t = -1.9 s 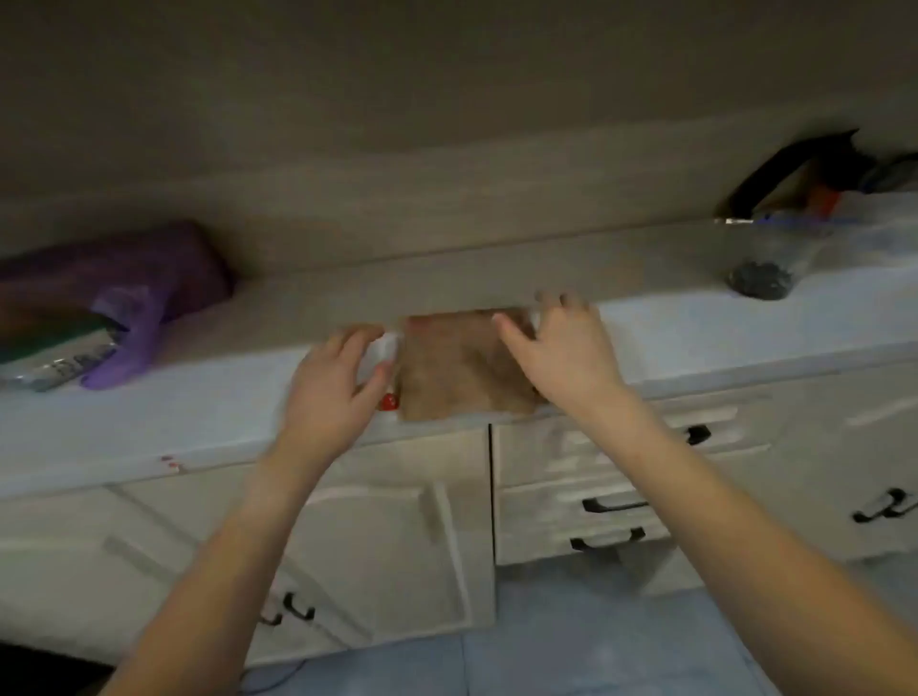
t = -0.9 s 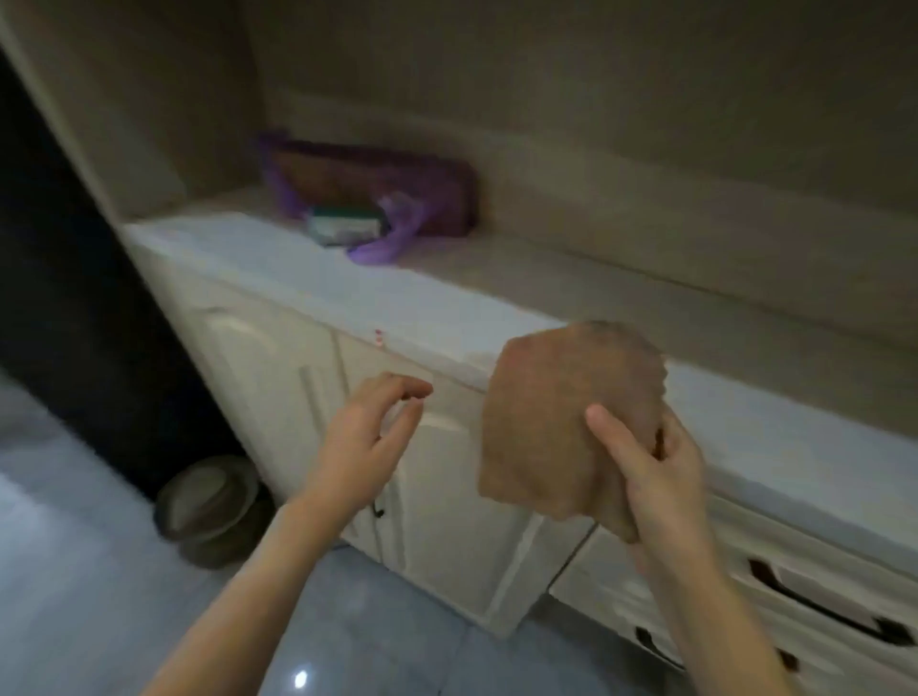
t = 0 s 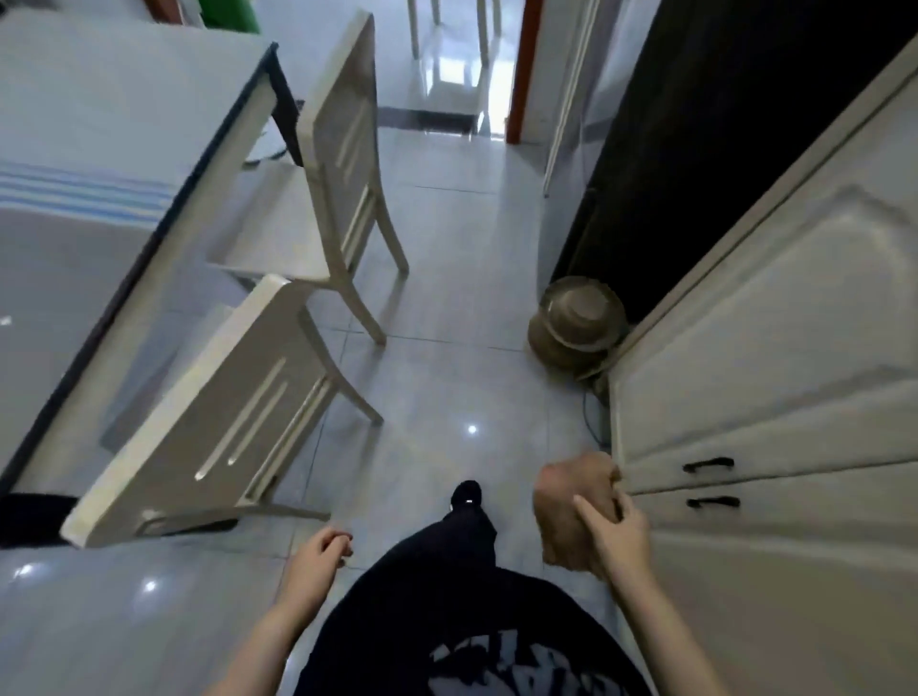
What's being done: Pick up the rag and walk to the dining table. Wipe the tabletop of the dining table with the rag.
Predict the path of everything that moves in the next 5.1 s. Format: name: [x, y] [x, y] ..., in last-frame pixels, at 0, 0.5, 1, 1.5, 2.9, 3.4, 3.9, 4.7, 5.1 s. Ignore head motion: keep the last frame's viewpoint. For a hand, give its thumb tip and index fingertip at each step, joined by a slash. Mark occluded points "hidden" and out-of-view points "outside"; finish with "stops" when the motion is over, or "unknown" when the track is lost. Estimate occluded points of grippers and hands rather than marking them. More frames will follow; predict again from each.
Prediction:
brown rag: [577, 511] [610, 336] [557, 191] [547, 110] outside outside outside [174, 44] [113, 68]
left hand: [343, 545]/[356, 550] [403, 351]/[412, 351] [390, 246]/[401, 247] [411, 117]/[417, 118] outside outside outside [214, 63]/[200, 76] [214, 64]/[198, 76]
right hand: [575, 502]/[591, 491] [607, 327]/[618, 324] [553, 177]/[561, 176] [543, 100]/[551, 101] outside outside outside [184, 46]/[155, 54] [131, 69]/[100, 81]

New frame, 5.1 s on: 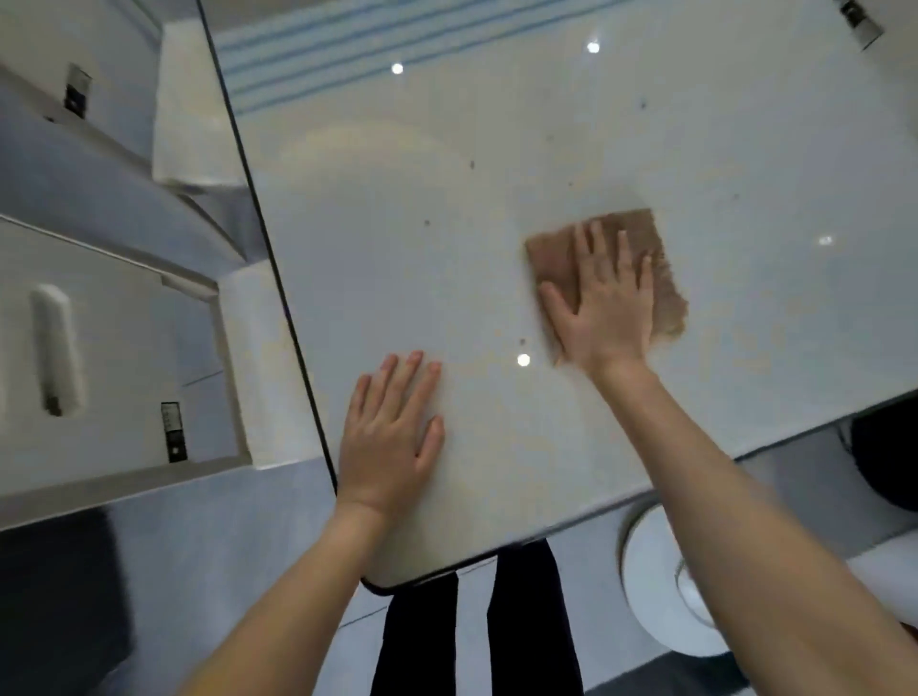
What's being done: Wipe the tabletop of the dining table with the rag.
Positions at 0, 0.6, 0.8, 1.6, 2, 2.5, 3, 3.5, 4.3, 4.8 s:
brown rag: [605, 283] [484, 163] [455, 217] [361, 187] [536, 376] [509, 207] [528, 141] [631, 353] [595, 105] [709, 369]
left hand: [433, 418]/[431, 364] [401, 405]/[390, 356] [400, 404]/[390, 355] [398, 407]/[390, 356] [400, 404]/[391, 357] [401, 404]/[393, 357] [402, 405]/[392, 360] [403, 403]/[389, 361] [402, 403]/[388, 359] [425, 390]/[405, 348]
right hand: [549, 286]/[586, 236] [433, 179]/[444, 130] [411, 250]/[406, 199] [313, 226]/[300, 184] [490, 427]/[465, 374] [455, 230]/[453, 185] [475, 157]/[478, 112] [575, 385]/[573, 327] [543, 114]/[546, 73] [648, 382]/[650, 328]

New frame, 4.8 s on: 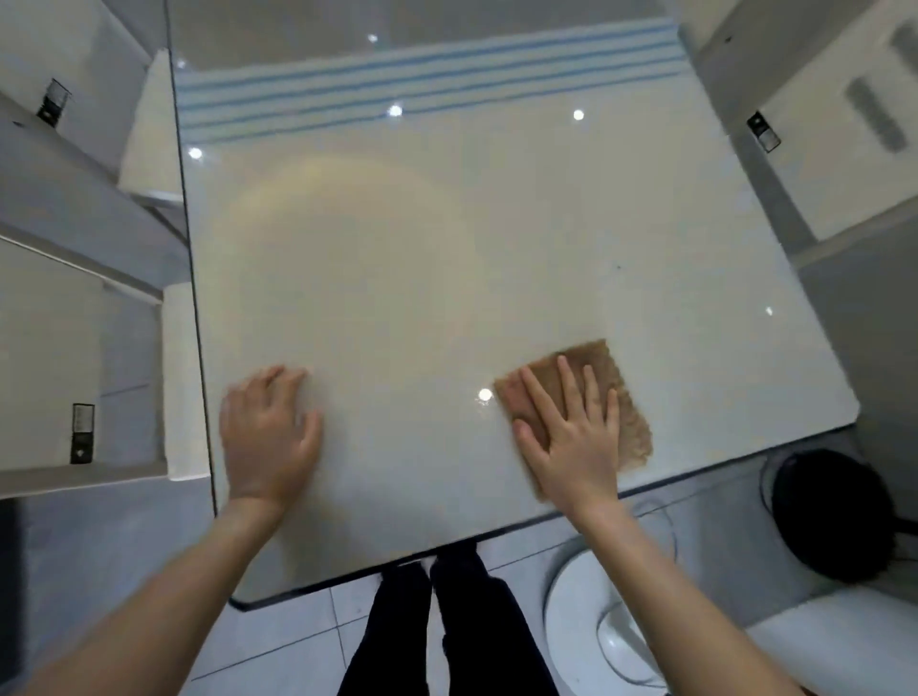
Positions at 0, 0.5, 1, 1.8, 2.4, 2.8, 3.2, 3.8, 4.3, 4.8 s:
brown rag: [574, 416] [597, 296] [594, 150] [612, 134] [775, 337] [695, 373] [688, 376] [612, 370] [400, 616] outside
left hand: [309, 412]/[300, 372] [481, 281]/[473, 246] [480, 281]/[472, 243] [481, 279]/[472, 243] [479, 281]/[471, 245] [483, 283]/[474, 245] [476, 302]/[472, 273] [331, 588]/[333, 564] outside outside
right hand: [522, 423]/[529, 375] [549, 293]/[561, 253] [554, 156]/[559, 125] [567, 132]/[578, 103] [724, 319]/[746, 290] [678, 357]/[699, 325] [709, 375]/[724, 396] [609, 373]/[605, 360] [402, 635]/[401, 623] outside

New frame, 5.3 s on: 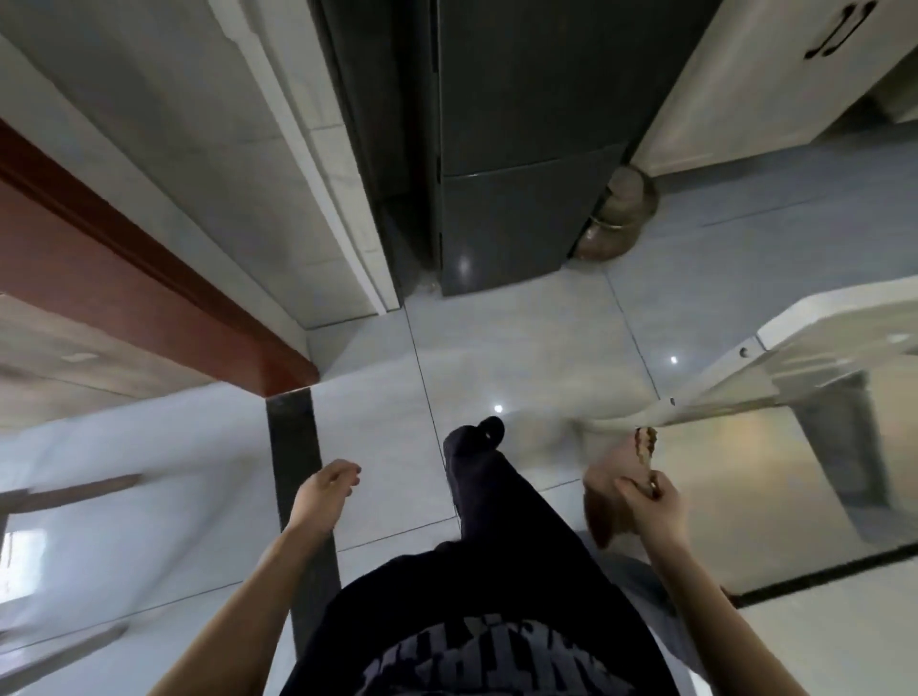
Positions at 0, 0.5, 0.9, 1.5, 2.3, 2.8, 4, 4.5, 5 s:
brown rag: [617, 482] [624, 318] [667, 309] [748, 266] outside outside outside outside outside
left hand: [349, 474]/[363, 475] [371, 308]/[379, 316] [497, 176]/[500, 180] [620, 135]/[628, 138] [800, 92]/[805, 97] outside outside outside outside
right hand: [615, 482]/[625, 483] [624, 321]/[634, 320] [663, 310]/[668, 316] [745, 267]/[749, 274] outside outside outside outside outside

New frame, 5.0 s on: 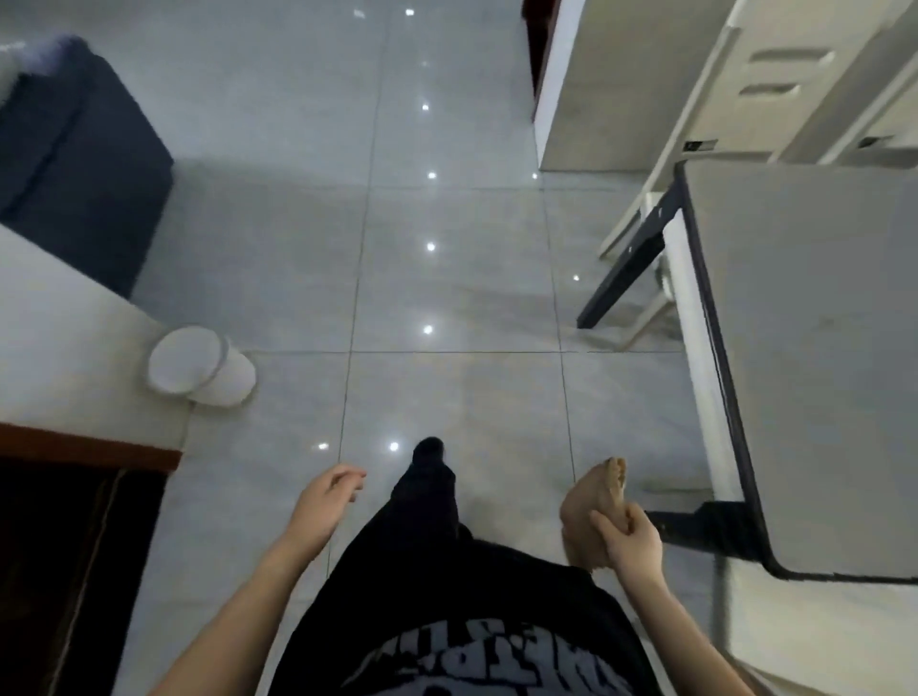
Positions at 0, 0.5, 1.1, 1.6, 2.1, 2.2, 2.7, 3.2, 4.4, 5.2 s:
brown rag: [594, 512] [625, 332] [832, 334] [809, 388] [837, 328] [794, 348] [915, 317] outside outside outside
left hand: [356, 477]/[370, 483] [420, 260]/[429, 266] [733, 211]/[735, 210] [803, 262]/[813, 260] [795, 264]/[814, 261] [795, 263]/[814, 260] [795, 263]/[813, 261] [801, 262]/[808, 260] [796, 263]/[811, 263] [788, 267]/[817, 262]
right hand: [594, 518]/[609, 529] [628, 334]/[633, 350] [845, 327]/[850, 348] [800, 357]/[839, 376] [813, 301]/[848, 298] [762, 325]/[795, 314] [903, 288]/outside outside outside outside

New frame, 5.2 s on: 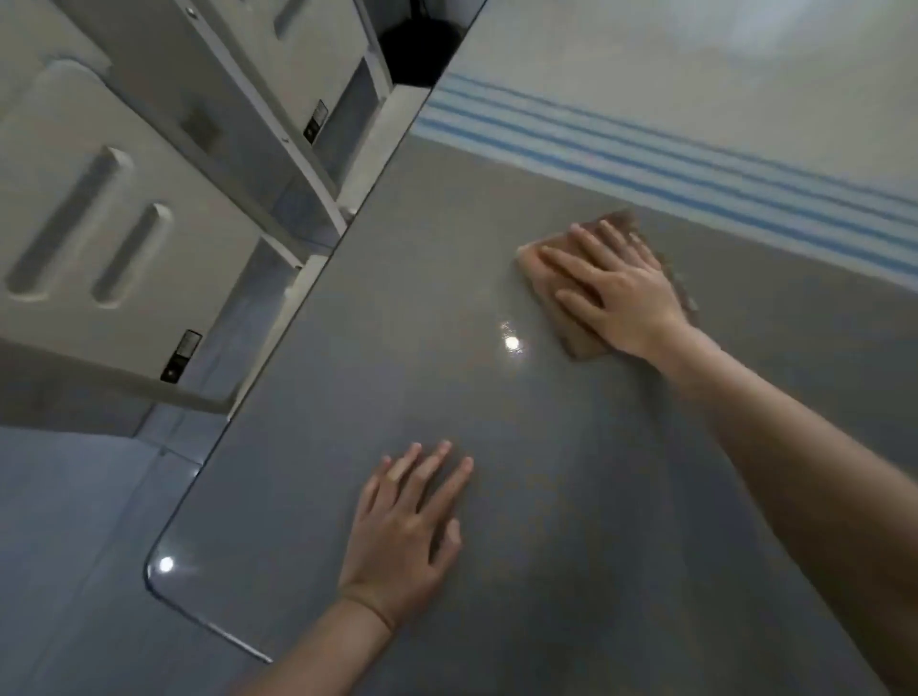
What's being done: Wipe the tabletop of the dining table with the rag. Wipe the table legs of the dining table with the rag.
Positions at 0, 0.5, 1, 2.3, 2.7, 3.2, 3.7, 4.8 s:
brown rag: [605, 284] outside [480, 257] [611, 435] outside outside outside outside
left hand: [453, 523]/[466, 461] [451, 522]/[464, 460] [454, 524]/[462, 465] [450, 518]/[462, 459] [451, 522]/[463, 465] [364, 664]/[388, 604] outside outside
right hand: [565, 288]/[557, 245] outside/[516, 656] [434, 241]/[450, 206] [561, 419]/[581, 374] [514, 682]/[540, 622] outside outside outside

